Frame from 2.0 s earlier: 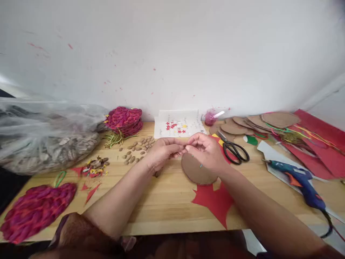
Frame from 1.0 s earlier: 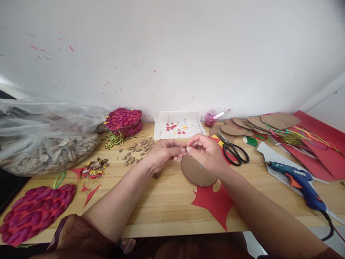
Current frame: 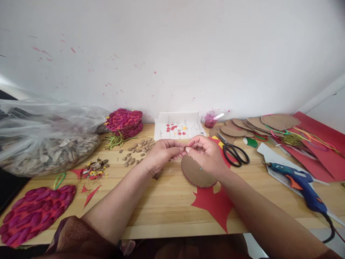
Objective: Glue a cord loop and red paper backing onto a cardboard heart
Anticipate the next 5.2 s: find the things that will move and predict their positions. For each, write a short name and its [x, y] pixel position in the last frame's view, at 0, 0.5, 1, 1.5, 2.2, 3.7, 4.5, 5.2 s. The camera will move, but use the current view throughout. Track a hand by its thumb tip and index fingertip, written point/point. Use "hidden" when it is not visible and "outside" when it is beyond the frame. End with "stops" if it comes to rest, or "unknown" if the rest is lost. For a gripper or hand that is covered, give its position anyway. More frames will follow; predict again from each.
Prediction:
left hand: [187, 150]/[188, 149] [188, 151]/[188, 147] [186, 145]/[183, 142] [183, 146]/[186, 146] [182, 148]/[183, 149] [189, 147]/[182, 150] [180, 143]/[176, 145] [179, 143]/[178, 145]
right hand: [187, 150]/[189, 147] [189, 147]/[186, 146] [188, 147]/[187, 148] [187, 148]/[188, 150] [187, 148]/[187, 150] [186, 149]/[186, 152] [195, 140]/[194, 136] [187, 145]/[186, 147]

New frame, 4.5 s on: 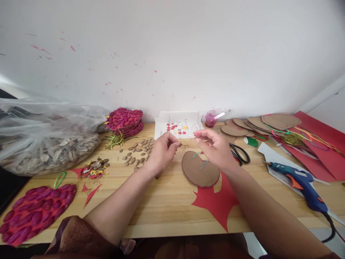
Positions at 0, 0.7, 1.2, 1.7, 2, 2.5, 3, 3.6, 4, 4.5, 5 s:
yellow cord strand: [184, 145] [185, 145] [189, 149] [189, 150] [190, 150] [189, 142] [194, 154] [194, 153] [192, 146] [197, 153] [195, 147]
left hand: [180, 143]/[177, 145] [180, 143]/[178, 145] [181, 145]/[182, 147] [181, 144]/[181, 146] [182, 144]/[182, 146] [178, 140]/[176, 143] [188, 152]/[186, 155] [185, 155]/[187, 158] [191, 151]/[189, 149] [195, 150]/[195, 156] [192, 146]/[191, 151]
right hand: [196, 140]/[194, 135] [187, 145]/[187, 146] [188, 144]/[192, 148] [188, 142]/[187, 147] [187, 145]/[190, 149] [197, 136]/[201, 140] [198, 136]/[201, 141] [196, 138]/[200, 143] [200, 134]/[201, 138] [186, 144]/[189, 148] [188, 143]/[186, 144]

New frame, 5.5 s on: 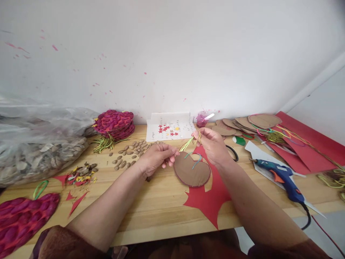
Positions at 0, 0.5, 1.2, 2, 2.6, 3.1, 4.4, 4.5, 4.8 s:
yellow cord strand: [187, 144] [181, 151] [189, 143] [183, 150] [180, 148] [192, 150] [190, 156] [187, 156] [186, 154]
left hand: [180, 150]/[178, 155] [181, 144]/[185, 151] [173, 140]/[173, 140] [185, 151]/[184, 155] [181, 145]/[178, 149] [179, 154]/[176, 159] [182, 167]/[178, 172] [181, 159]/[177, 165] [179, 155]/[176, 158]
right hand: [193, 132]/[195, 137] [181, 145]/[180, 147] [187, 138]/[187, 140] [183, 141]/[184, 146] [181, 142]/[180, 148] [208, 141]/[211, 146] [209, 177]/[200, 170] [213, 177]/[205, 169] [252, 180]/[247, 176]

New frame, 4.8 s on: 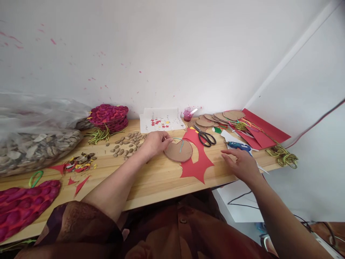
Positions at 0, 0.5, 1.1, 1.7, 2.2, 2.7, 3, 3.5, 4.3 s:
yellow cord strand: [177, 139] [176, 139] [180, 142] [177, 137] [178, 137] [176, 135] [177, 136] [177, 137] [171, 134]
green cord piece: [182, 146] [182, 146] [183, 147] [182, 144] [177, 139] [176, 136] [177, 137] [178, 139] [172, 134]
left hand: [171, 140]/[169, 143] [169, 142]/[168, 141] [173, 141]/[174, 144] [174, 139]/[173, 138] [181, 146]/[181, 146] [184, 145]/[179, 148] [184, 147]/[180, 148] [184, 148]/[181, 150] [178, 140]/[174, 143]
right hand: [224, 154]/[222, 153] [221, 154]/[220, 157] [182, 140]/[183, 142] [179, 137]/[181, 139] [179, 134]/[181, 137] [180, 134]/[176, 141] [179, 136]/[178, 139] [179, 136]/[179, 139] [175, 143]/[177, 149]

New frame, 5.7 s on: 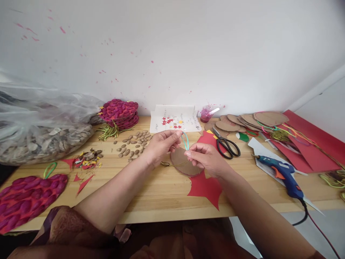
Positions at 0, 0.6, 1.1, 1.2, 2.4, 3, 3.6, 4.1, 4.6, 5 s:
yellow cord strand: [185, 140] [186, 137] [184, 139] [184, 139] [184, 137] [185, 139] [183, 138] [179, 135] [185, 140] [186, 144]
green cord piece: [185, 142] [187, 138] [184, 140] [185, 140] [184, 138] [185, 140] [184, 140] [180, 136] [186, 141] [186, 147]
left hand: [184, 133]/[183, 137] [192, 149]/[190, 148] [194, 149]/[186, 150] [194, 149]/[187, 149] [193, 146]/[183, 149] [193, 151]/[183, 151] [194, 151]/[183, 150] [190, 145]/[179, 147] [194, 152]/[185, 153] [195, 155]/[185, 154]
right hand: [185, 152]/[189, 156] [186, 152]/[189, 155] [185, 153]/[189, 156] [185, 152]/[189, 156] [189, 149]/[189, 151] [190, 151]/[193, 154] [192, 149]/[194, 152] [188, 164]/[184, 167] [185, 156]/[187, 160] [208, 163]/[210, 172]

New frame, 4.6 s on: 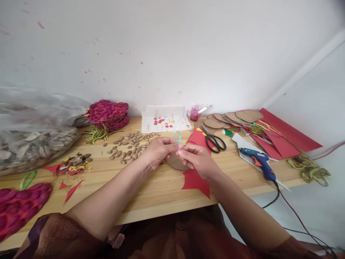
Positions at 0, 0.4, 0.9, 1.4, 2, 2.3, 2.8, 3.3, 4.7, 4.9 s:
yellow cord strand: [177, 137] [178, 141] [177, 141] [178, 145] [175, 141] [179, 147] [177, 154] [177, 154] [178, 147] [179, 144]
green cord piece: [178, 138] [179, 144] [177, 141] [178, 145] [176, 141] [179, 148] [177, 154] [177, 154] [178, 147] [179, 145]
blue hot glue gun: [260, 158] [260, 158] [260, 159] [284, 150] [225, 161] [206, 149] [203, 148] stops
left hand: [186, 148]/[177, 150] [187, 150]/[178, 150] [184, 150]/[174, 151] [180, 152]/[173, 154] [178, 147]/[171, 150] [177, 154]/[173, 155] [174, 158]/[173, 160] [174, 158]/[173, 159] [178, 152]/[175, 155] [178, 149]/[175, 153]
right hand: [178, 152]/[180, 156] [199, 157]/[201, 165] [259, 169]/[268, 171] [274, 165]/[279, 165] [219, 168]/[215, 170] [199, 155]/[198, 160] [197, 155]/[204, 165] [196, 156]/[207, 167] stops

